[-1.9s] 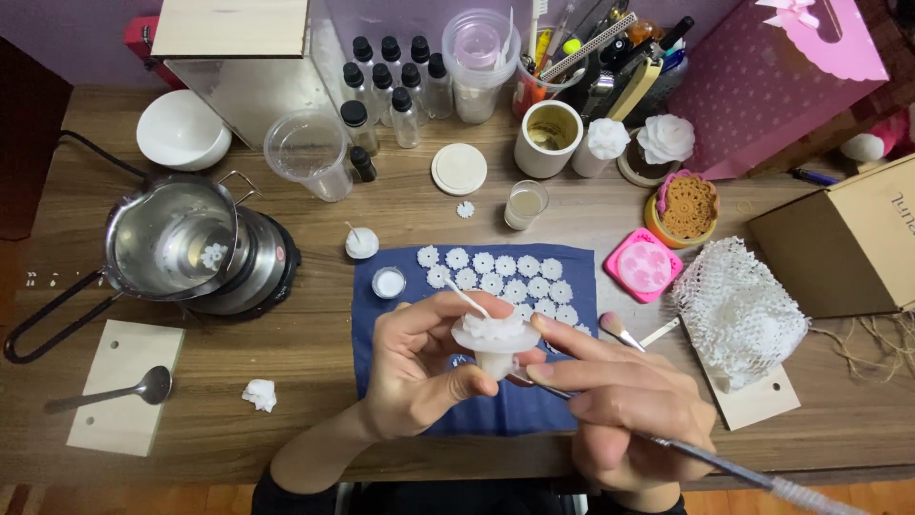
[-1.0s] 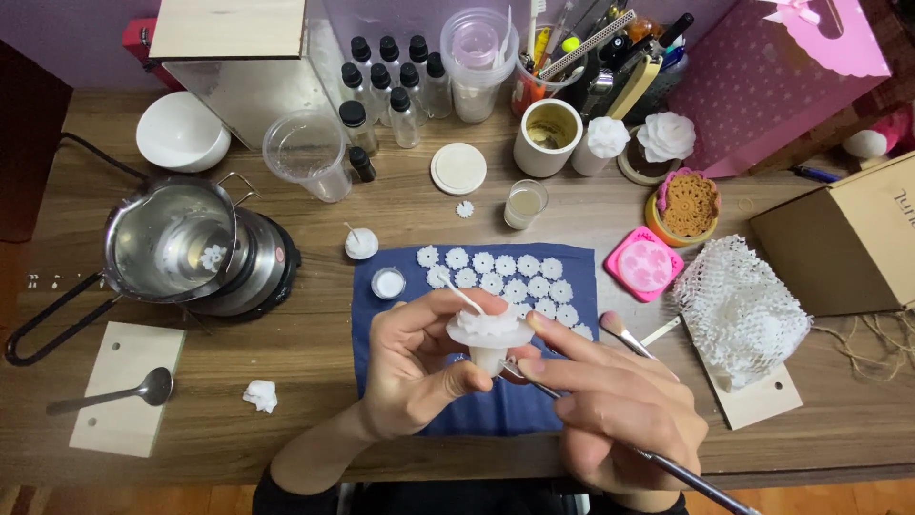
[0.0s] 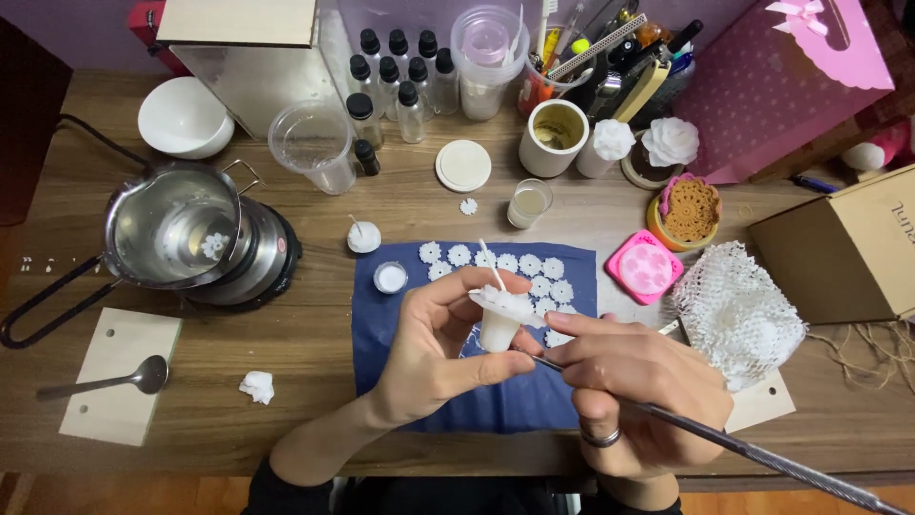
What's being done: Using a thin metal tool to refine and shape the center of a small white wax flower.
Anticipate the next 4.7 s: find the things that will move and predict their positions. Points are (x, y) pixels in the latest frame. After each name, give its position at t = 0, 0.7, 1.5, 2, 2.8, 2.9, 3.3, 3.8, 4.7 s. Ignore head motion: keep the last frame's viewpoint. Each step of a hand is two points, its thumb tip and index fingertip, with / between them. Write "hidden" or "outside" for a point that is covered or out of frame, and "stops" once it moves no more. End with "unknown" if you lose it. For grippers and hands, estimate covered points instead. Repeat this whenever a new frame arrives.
white wax flower candle with wick: (503, 312) (492, 305) (502, 317) (510, 320) (507, 321) (508, 327) (509, 323) (509, 327) (509, 330)
thin metal sculpting tool: (703, 431) (694, 423) (702, 424) (728, 412) (696, 430) (699, 434) (721, 434) (678, 435) (668, 441)
left hand: (534, 367)/(524, 292) (480, 330)/(503, 285) (486, 339)/(512, 299) (495, 343)/(524, 304) (496, 346)/(521, 305) (497, 352)/(521, 310) (493, 345)/(520, 306) (498, 353)/(523, 313) (496, 358)/(521, 315)
right hand: (590, 394)/(574, 376) (608, 406)/(604, 375) (603, 409)/(585, 380) (632, 403)/(610, 371) (614, 415)/(587, 380) (618, 422)/(587, 388) (623, 417)/(586, 406) (610, 421)/(592, 387) (609, 418)/(580, 389)

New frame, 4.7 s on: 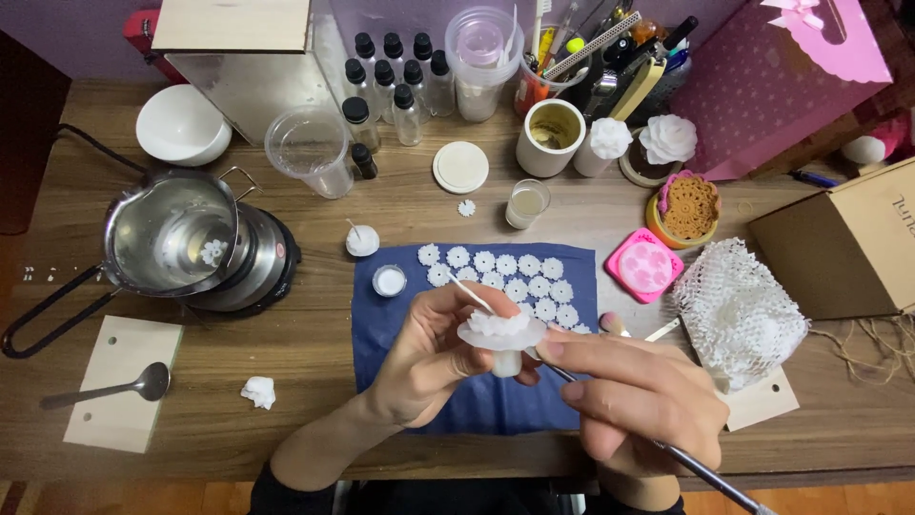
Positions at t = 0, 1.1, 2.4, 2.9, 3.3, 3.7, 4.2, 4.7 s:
white wax flower candle with wick: (502, 335) (497, 331) (457, 293) (481, 293) (493, 314) (493, 322) (469, 312) (488, 324)
thin metal sculpting tool: (661, 445) (663, 450) (704, 443) (675, 421) (680, 425) (688, 424) (688, 439) (659, 440)
left hand: (488, 363)/(514, 319) (484, 362)/(498, 311) (454, 319)/(457, 247) (471, 320)/(492, 263) (485, 342)/(501, 294) (490, 350)/(501, 302) (454, 337)/(487, 290) (474, 352)/(491, 300)
right hand: (600, 423)/(573, 393) (598, 450)/(563, 406) (597, 426)/(550, 394) (581, 393)/(554, 350) (593, 405)/(565, 360) (599, 404)/(559, 368) (578, 436)/(535, 411) (598, 439)/(573, 393)

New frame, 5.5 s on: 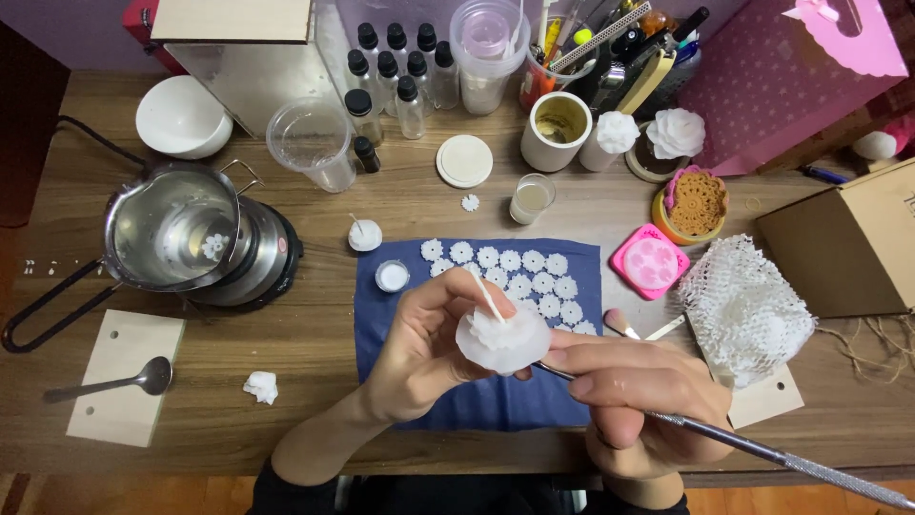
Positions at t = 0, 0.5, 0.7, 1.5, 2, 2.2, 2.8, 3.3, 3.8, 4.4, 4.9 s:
white wax flower candle with wick: (502, 338) (488, 330) (497, 327) (480, 336) (472, 360) (474, 366) (480, 369) (486, 368) (495, 361) (499, 332) (494, 308)
thin metal sculpting tool: (712, 432) (697, 439) (669, 448) (573, 475) (562, 482) (560, 483) (560, 481) (562, 481) (560, 476) (568, 459) (582, 417)
left hand: (501, 369)/(501, 318) (477, 361)/(489, 310) (485, 355)/(502, 306) (461, 365)/(486, 316) (455, 398)/(467, 340) (453, 398)/(467, 348) (478, 399)/(474, 351) (486, 398)/(482, 347) (493, 402)/(493, 342) (495, 366)/(493, 318) (485, 334)/(490, 299)
right hand: (613, 428)/(581, 389) (598, 433)/(554, 404) (624, 460)/(585, 411) (539, 481)/(540, 454) (539, 506)/(535, 458) (537, 508)/(534, 460) (531, 503)/(531, 457) (533, 492)/(533, 453) (533, 498)/(541, 439) (518, 451)/(533, 402) (576, 449)/(562, 384)

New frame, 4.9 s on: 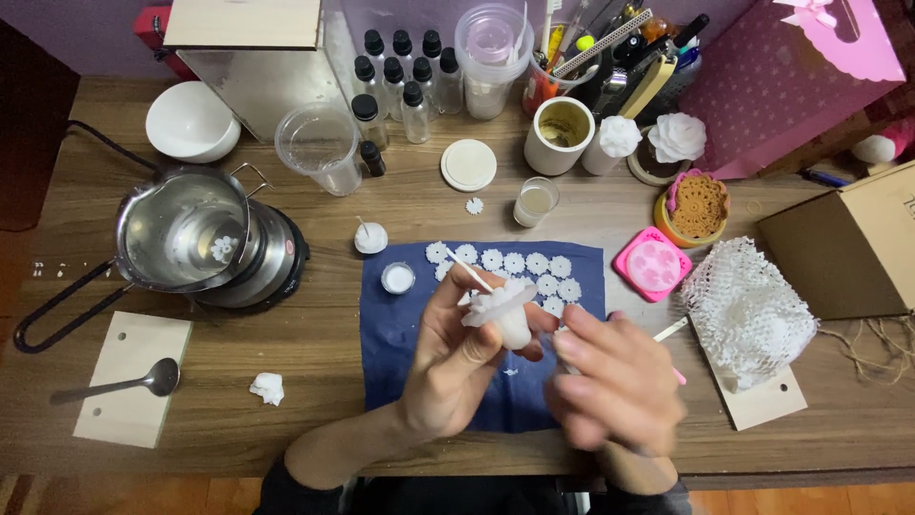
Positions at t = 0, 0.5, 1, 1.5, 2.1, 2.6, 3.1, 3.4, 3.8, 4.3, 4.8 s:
white wax flower candle with wick: (502, 308) (477, 327) (480, 332) (480, 333) (487, 336) (493, 341) (502, 341) (506, 339) (483, 285) (466, 261) (475, 292)
thin metal sculpting tool: (589, 415) (584, 449) (585, 451) (585, 458) (585, 450) (583, 449) (580, 448) (574, 446) (640, 433) (657, 417) (671, 429)
left hand: (494, 332)/(498, 299) (462, 358)/(481, 306) (475, 364)/(480, 315) (471, 367)/(482, 312) (484, 370)/(488, 319) (487, 374)/(493, 326) (494, 373)/(499, 326) (492, 363)/(500, 323) (480, 318)/(490, 274) (506, 341)/(476, 224) (479, 320)/(508, 249)
right hand: (583, 446)/(569, 383) (546, 471)/(552, 423) (545, 472)/(547, 421) (565, 492)/(562, 438) (554, 462)/(553, 417) (552, 464)/(553, 416) (547, 446)/(550, 413) (536, 437)/(546, 411) (595, 439)/(591, 395) (568, 389)/(553, 363) (617, 421)/(607, 386)

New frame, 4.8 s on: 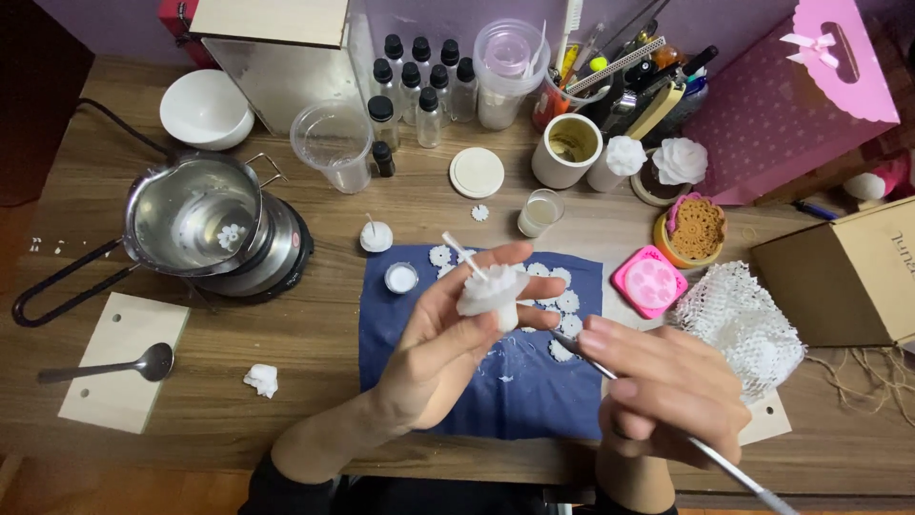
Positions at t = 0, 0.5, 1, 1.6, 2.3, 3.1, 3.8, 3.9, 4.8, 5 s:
white wax flower candle with wick: (493, 292) (482, 311) (483, 325) (484, 332) (481, 344) (488, 354) (494, 357) (494, 357) (510, 362) (507, 362)
thin metal sculpting tool: (681, 433) (595, 446) (586, 454) (591, 452) (580, 461) (578, 463) (579, 462) stops
left hand: (498, 319)/(527, 253) (476, 347)/(516, 255) (484, 365)/(516, 270) (483, 374)/(522, 286) (483, 390)/(520, 297) (496, 401)/(522, 314) (504, 399)/(529, 321) (504, 399)/(532, 323) (521, 407)/(545, 336) (513, 405)/(546, 336)
right hand: (630, 423)/(617, 391) (559, 452)/(552, 413) (549, 455)/(548, 420) (585, 490)/(567, 438) (566, 486)/(558, 448) (560, 477)/(557, 439) (555, 476)/(558, 438) (557, 477)/(559, 439) (558, 473)/(563, 435) (567, 477)/(571, 437)

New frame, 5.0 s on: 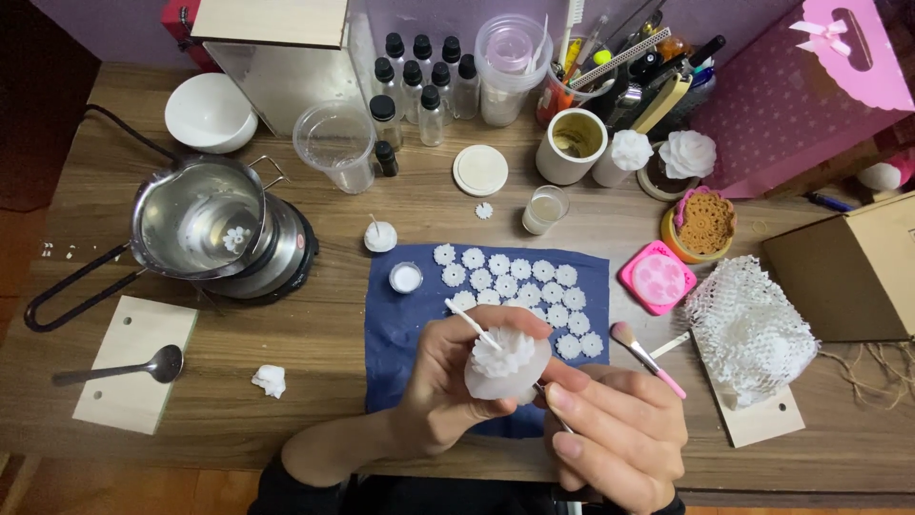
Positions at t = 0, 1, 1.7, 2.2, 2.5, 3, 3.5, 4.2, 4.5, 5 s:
white wax flower candle with wick: (506, 363) (514, 360) (489, 335) (489, 343) (499, 353) (509, 362) (512, 353) (491, 339) (493, 343) (502, 354)
left hand: (512, 408)/(546, 337) (511, 394)/(550, 336) (493, 372)/(524, 294) (495, 383)/(527, 309) (504, 399)/(544, 327) (523, 409)/(550, 333) (519, 394)/(551, 327) (490, 377)/(528, 307) (507, 386)/(529, 305) (521, 398)/(538, 316)
right hand: (569, 479)/(574, 438) (555, 455)/(556, 434) (564, 465)/(571, 427) (556, 470)/(561, 436) (558, 477)/(559, 439) (556, 466)/(561, 439) (539, 436)/(548, 421) (556, 457)/(560, 427) (549, 440)/(551, 434) (554, 449)/(551, 428)

